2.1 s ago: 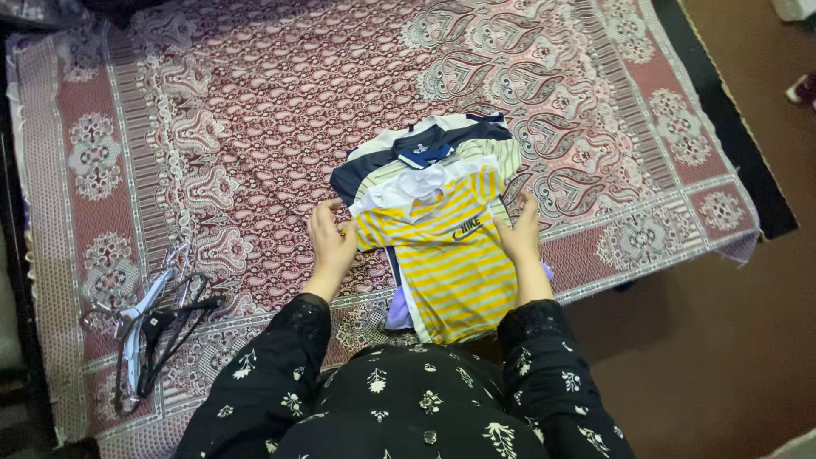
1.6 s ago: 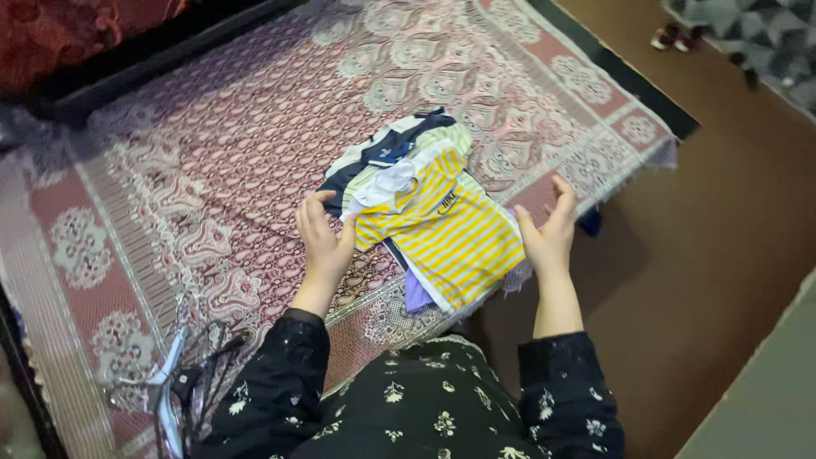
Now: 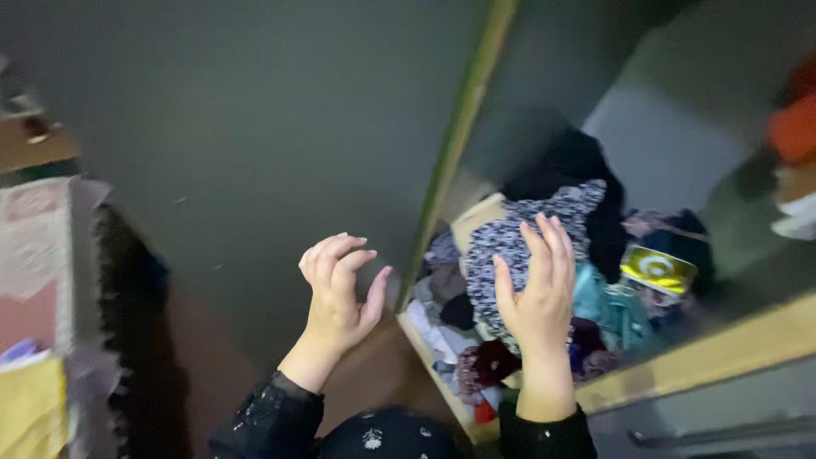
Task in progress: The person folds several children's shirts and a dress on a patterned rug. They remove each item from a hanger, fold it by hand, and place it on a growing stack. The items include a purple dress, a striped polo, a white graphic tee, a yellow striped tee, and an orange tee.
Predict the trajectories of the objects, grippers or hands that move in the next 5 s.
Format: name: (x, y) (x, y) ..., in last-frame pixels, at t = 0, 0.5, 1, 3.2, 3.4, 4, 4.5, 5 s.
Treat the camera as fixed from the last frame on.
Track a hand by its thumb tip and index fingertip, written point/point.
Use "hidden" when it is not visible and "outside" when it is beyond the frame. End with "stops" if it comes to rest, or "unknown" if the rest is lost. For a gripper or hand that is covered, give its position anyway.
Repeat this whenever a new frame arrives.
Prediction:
orange t-shirt: (796, 125) (796, 125) (796, 125) outside outside outside (652, 94) (599, 121)
white plastic hanger: hidden hidden hidden hidden hidden outside (679, 31) (636, 71)
left hand: (383, 270)/(369, 254) (530, 212)/(526, 187) (645, 95)/(652, 59) outside outside outside (547, 80)/(546, 51) (468, 96)/(466, 78)
right hand: (498, 257)/(524, 227) (643, 265)/(687, 244) (753, 144)/outside unknown

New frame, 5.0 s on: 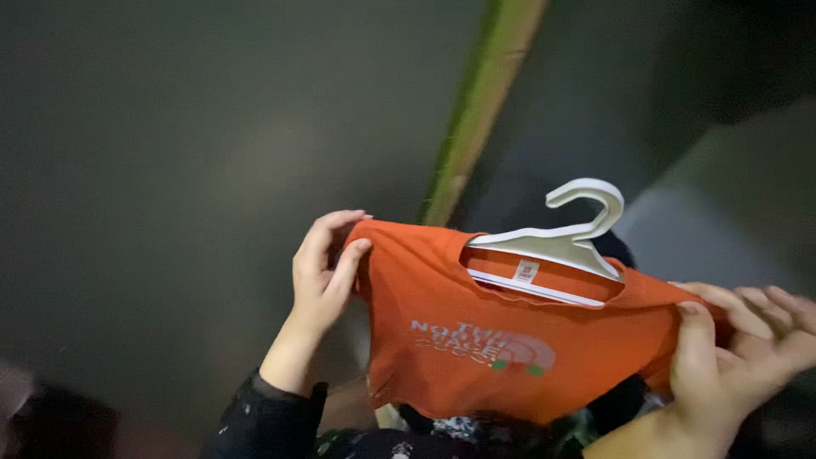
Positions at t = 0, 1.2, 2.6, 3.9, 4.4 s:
orange t-shirt: (497, 342) outside hidden hidden hidden
white plastic hanger: (561, 242) outside hidden hidden hidden
right hand: (686, 307)/(759, 304) outside unknown

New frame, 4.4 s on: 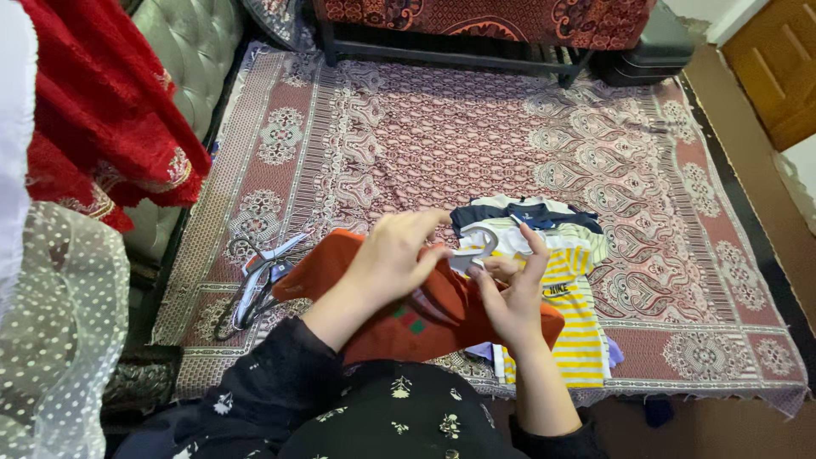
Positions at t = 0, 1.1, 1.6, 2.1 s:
orange t-shirt: (414, 316) (501, 311) (517, 323) (485, 322)
white plastic hanger: (469, 252) (540, 273) (555, 286) (530, 280)
left hand: (444, 248)/(445, 219) (490, 269)/(497, 236) (518, 279)/(521, 252) (519, 253)/(500, 228)
right hand: (477, 271)/(521, 231) (547, 293)/(592, 264) (561, 304)/(604, 276) (531, 303)/(561, 263)

